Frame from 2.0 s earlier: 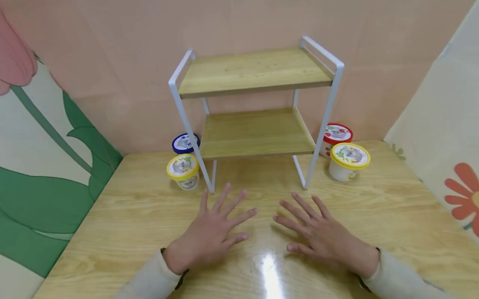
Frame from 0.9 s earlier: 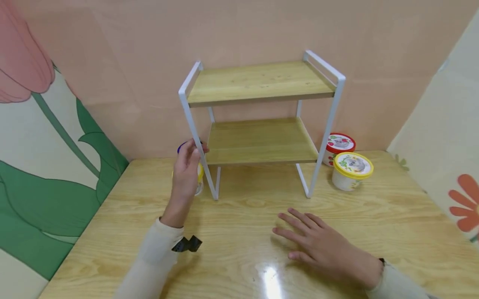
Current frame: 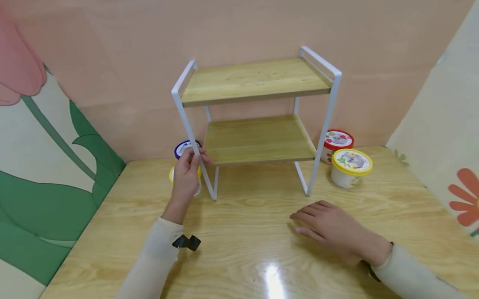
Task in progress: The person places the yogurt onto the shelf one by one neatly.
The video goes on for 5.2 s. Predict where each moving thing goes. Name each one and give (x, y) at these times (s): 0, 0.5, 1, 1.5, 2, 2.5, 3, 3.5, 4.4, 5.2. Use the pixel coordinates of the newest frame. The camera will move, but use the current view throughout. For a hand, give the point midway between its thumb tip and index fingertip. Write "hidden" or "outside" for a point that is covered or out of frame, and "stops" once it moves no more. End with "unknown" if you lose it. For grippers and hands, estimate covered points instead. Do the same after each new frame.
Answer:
yellow-lidded yogurt cup: (350, 168) (350, 168) (350, 168) (350, 168) (346, 166) (347, 168) (346, 170) (350, 174) (351, 191) (345, 209)
right hand: (303, 224) (340, 180) (356, 154) (357, 159) (355, 161) (357, 161) (357, 163) (361, 168) (361, 187) (353, 205)

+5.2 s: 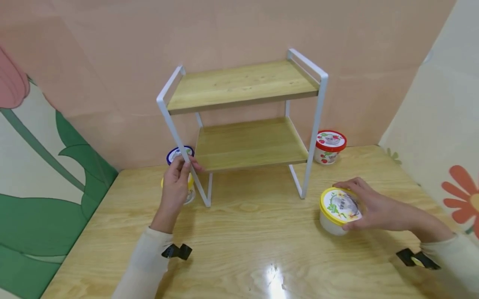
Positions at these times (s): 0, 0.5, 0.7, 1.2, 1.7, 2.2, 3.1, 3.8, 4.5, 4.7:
yellow-lidded yogurt cup: (339, 211) (341, 212) (341, 212) (341, 213) (339, 214) (331, 208) (330, 207) (321, 208) (304, 209) (303, 209)
right hand: (348, 207) (363, 206) (361, 206) (354, 206) (347, 209) (340, 204) (345, 201) (334, 203) (317, 205) (316, 205)

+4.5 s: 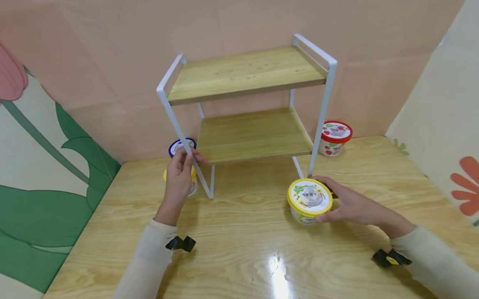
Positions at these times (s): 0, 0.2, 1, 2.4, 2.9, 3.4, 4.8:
yellow-lidded yogurt cup: (308, 202) (307, 202) (290, 202) (289, 201) (287, 183) (290, 161) (291, 147)
right hand: (321, 198) (320, 198) (304, 199) (300, 197) (299, 180) (303, 155) (304, 143)

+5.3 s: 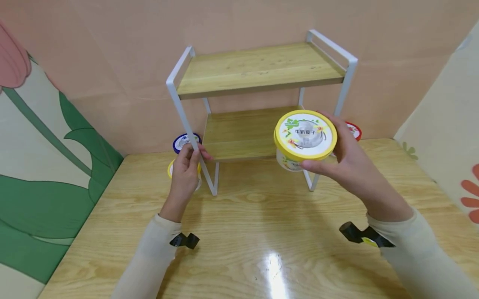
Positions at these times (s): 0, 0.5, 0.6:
yellow-lidded yogurt cup: (303, 140) (306, 129) (307, 125)
right hand: (318, 139) (320, 126) (321, 123)

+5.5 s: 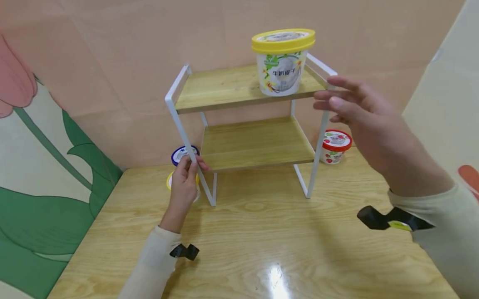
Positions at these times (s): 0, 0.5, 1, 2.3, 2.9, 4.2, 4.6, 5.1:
red-lidded yogurt cup: (335, 146) (335, 146) (335, 146) (332, 145) (331, 146) (334, 151) (335, 154) (338, 162)
right hand: (340, 94) (335, 139) (331, 146) (338, 134) (343, 138) (343, 148) (347, 149) (348, 157)

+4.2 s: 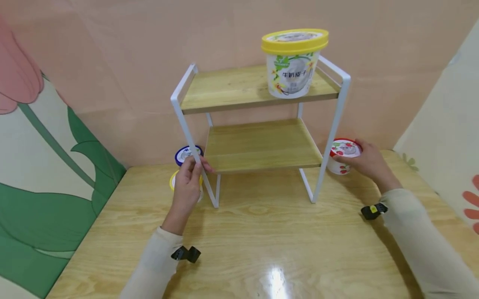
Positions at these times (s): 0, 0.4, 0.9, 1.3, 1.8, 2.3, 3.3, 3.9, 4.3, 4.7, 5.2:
red-lidded yogurt cup: (343, 156) (344, 159) (347, 168) (349, 174) (351, 184) (351, 193) (346, 205) stops
right hand: (350, 152) (354, 153) (356, 162) (357, 168) (359, 178) (360, 187) (355, 202) (355, 200) stops

